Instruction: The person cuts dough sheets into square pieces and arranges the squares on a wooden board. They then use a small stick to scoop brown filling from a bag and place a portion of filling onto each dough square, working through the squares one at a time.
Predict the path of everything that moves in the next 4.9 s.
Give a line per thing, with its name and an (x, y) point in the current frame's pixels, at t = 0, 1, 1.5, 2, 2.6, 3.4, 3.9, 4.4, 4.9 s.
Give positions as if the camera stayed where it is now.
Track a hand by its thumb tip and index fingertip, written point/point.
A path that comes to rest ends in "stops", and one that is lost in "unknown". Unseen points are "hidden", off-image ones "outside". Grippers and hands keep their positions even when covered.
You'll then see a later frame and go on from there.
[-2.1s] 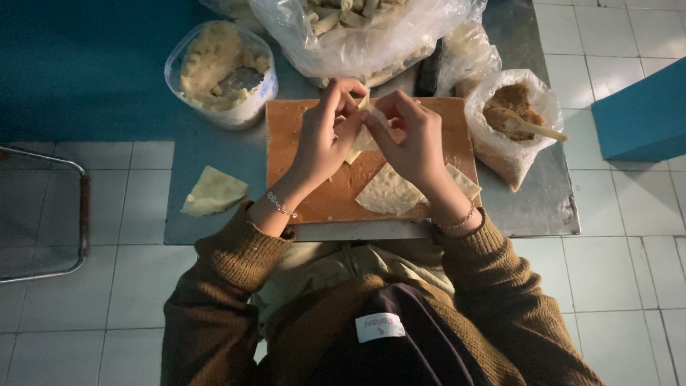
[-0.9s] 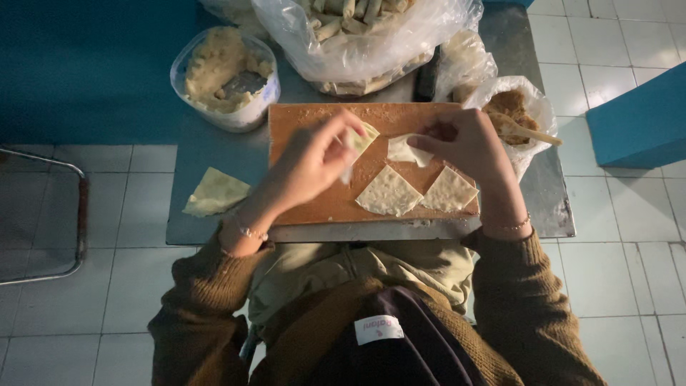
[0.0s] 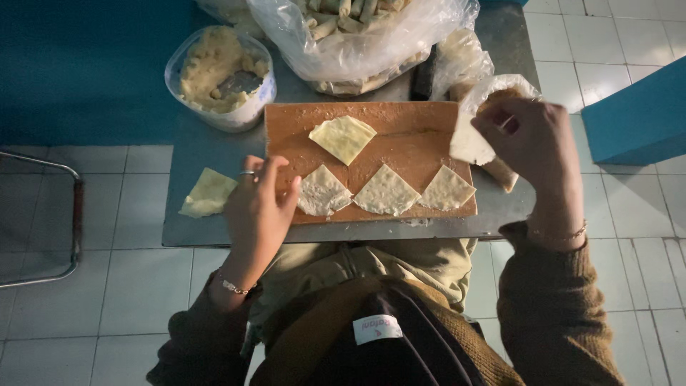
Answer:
thin whitish dough square: (471, 137) (425, 145) (432, 145) (444, 146) stops
pale yellow dough square: (343, 138) (349, 139) (356, 104) (354, 91) (354, 101) (422, 83) (411, 87) (367, 94) (355, 116)
smooth yellow dough square: hidden hidden hidden hidden hidden (333, 110) (234, 188) stops
left hand: (296, 181)/(282, 165) (338, 139)/(335, 118) (355, 115)/(344, 108) (360, 121)/(364, 102) (363, 132)/(367, 114) (298, 113)/(311, 90) (236, 177)/(219, 164) (337, 103)/(353, 87) (348, 122)/(348, 122)
right hand: (476, 122)/(481, 118) (427, 135)/(424, 116) (374, 131)/(379, 122) (365, 140)/(370, 122) (383, 123)/(383, 117) (460, 75)/(454, 76) (447, 76)/(444, 77) (375, 130)/(376, 125) (369, 137)/(375, 118)

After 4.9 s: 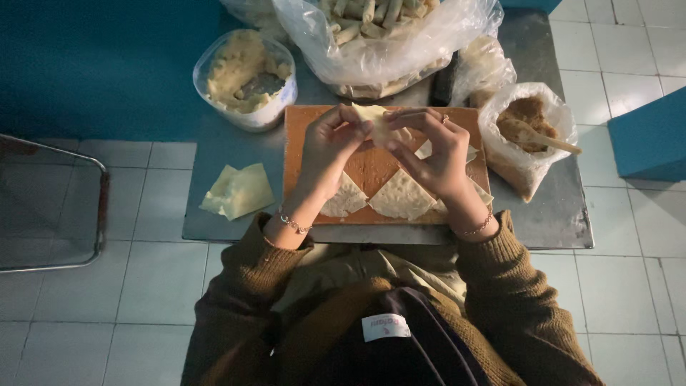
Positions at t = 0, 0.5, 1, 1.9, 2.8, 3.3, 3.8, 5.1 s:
pale yellow dough square: (373, 120) (377, 118) (381, 124) (369, 123) (290, 163) (350, 185) (384, 218) (366, 179)
pale yellow dough square: hidden hidden hidden (413, 104) (378, 137) (373, 146) stops
left hand: (365, 126)/(365, 126) (387, 146)/(377, 128) (385, 144)/(373, 134) (349, 131)/(349, 127) (277, 177)/(269, 157) (347, 201)/(343, 189) (379, 231)/(353, 194) (323, 194)/(314, 173)
right hand: (385, 141)/(393, 122) (395, 136)/(391, 133) (395, 143)/(389, 141) (438, 93)/(422, 93) (385, 156)/(385, 151) (380, 198)/(382, 180) (410, 223)/(405, 218) (389, 182)/(384, 174)

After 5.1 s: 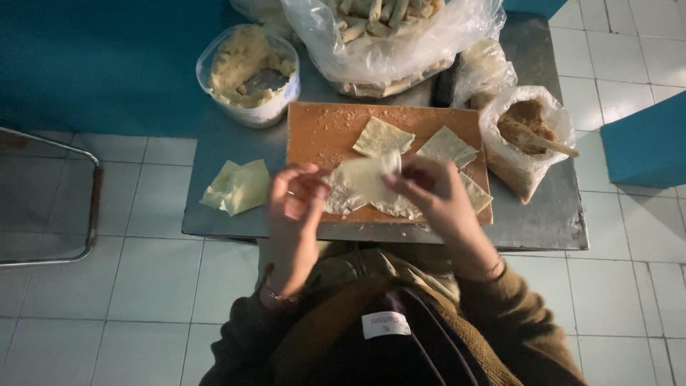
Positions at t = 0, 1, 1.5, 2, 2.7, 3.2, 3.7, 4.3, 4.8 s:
pale yellow dough square: (367, 178) (326, 142) stops
left hand: (324, 192)/(315, 171) (290, 163)/(291, 152) (321, 165)/(323, 145) (286, 152)/(321, 135) (238, 118)/(217, 98) (266, 111)/(187, 47) (281, 149)/(279, 137) (319, 163)/(323, 150) (318, 165)/(325, 149)
right hand: (390, 181)/(384, 173) (342, 119)/(334, 110) (372, 120)/(362, 103) (357, 128)/(350, 112) (277, 92)/(263, 71) (268, 90)/(249, 64) (351, 118)/(342, 96) (350, 143)/(330, 122) (344, 146)/(320, 123)

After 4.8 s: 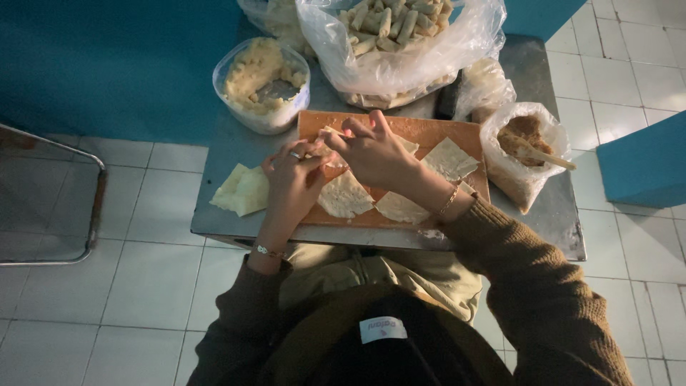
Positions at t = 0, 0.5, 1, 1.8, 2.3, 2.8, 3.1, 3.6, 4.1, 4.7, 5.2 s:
left hand: (323, 173)/(330, 157) (321, 170)/(328, 159) (355, 188)/(356, 177) (374, 178)/(379, 159) (377, 175)/(377, 159) (397, 176)/(403, 155) (417, 193)/(430, 172) (425, 188)/(432, 171) (426, 187)/(432, 171) (427, 189)/(432, 170) (276, 141)/(221, 84)
right hand: (348, 155)/(326, 132) (353, 148)/(334, 130) (414, 139)/(414, 123) (404, 164)/(377, 133) (413, 151)/(391, 122) (476, 157)/(471, 127) (468, 171)/(450, 135) (473, 170)/(452, 140) (472, 170)/(457, 138) (457, 177)/(445, 167) (396, 149)/(373, 131)

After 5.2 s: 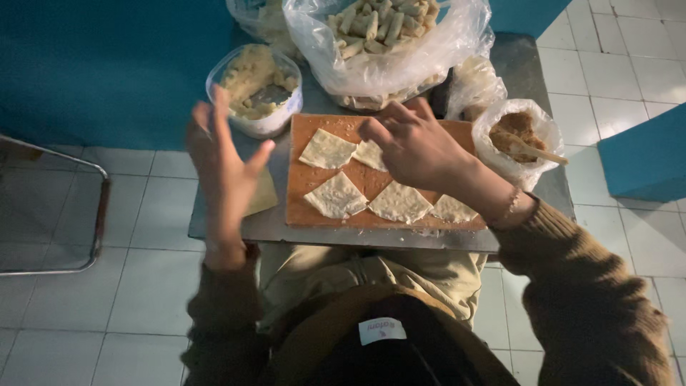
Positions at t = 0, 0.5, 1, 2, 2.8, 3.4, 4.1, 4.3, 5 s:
clear plastic tub of pale paste: (255, 90) (255, 90) (266, 78) (267, 73) (263, 70) (269, 70) stops
left hand: (272, 145)/(215, 90) (291, 113)/(190, 30) (288, 114)/(235, 45) (296, 118)/(270, 70) (295, 111)/(238, 52) (299, 116)/(252, 58) (299, 113)/(255, 53) (300, 112)/(258, 54) (302, 113)/(260, 58)
right hand: (390, 149)/(366, 132) (364, 150)/(338, 129) (360, 148)/(336, 132) (292, 120)/(275, 94) (312, 109)/(297, 75) (301, 115)/(282, 112) (304, 94)/(274, 60) (307, 106)/(280, 70) (291, 116)/(267, 65)

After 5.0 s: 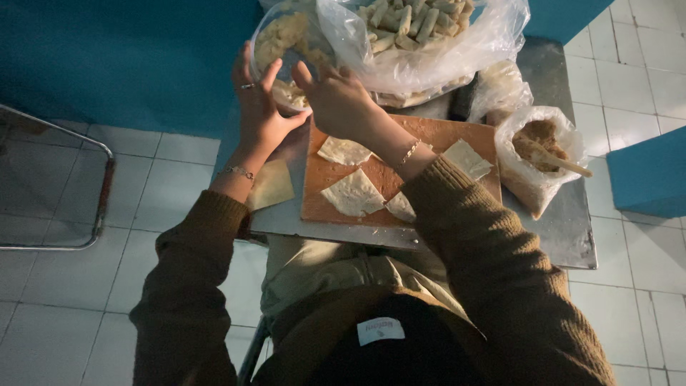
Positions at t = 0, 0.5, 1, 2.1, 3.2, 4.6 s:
left hand: (319, 106)/(282, 47) (318, 103)/(278, 45) (314, 101)/(259, 35) (360, 232)/(355, 199) (349, 225)/(349, 207) (370, 231)/(372, 207)
right hand: (308, 108)/(288, 54) (315, 82)/(306, 37) (365, 108)/(366, 81) (394, 196)/(371, 178) (363, 226)/(354, 201) (451, 189)/(458, 141)

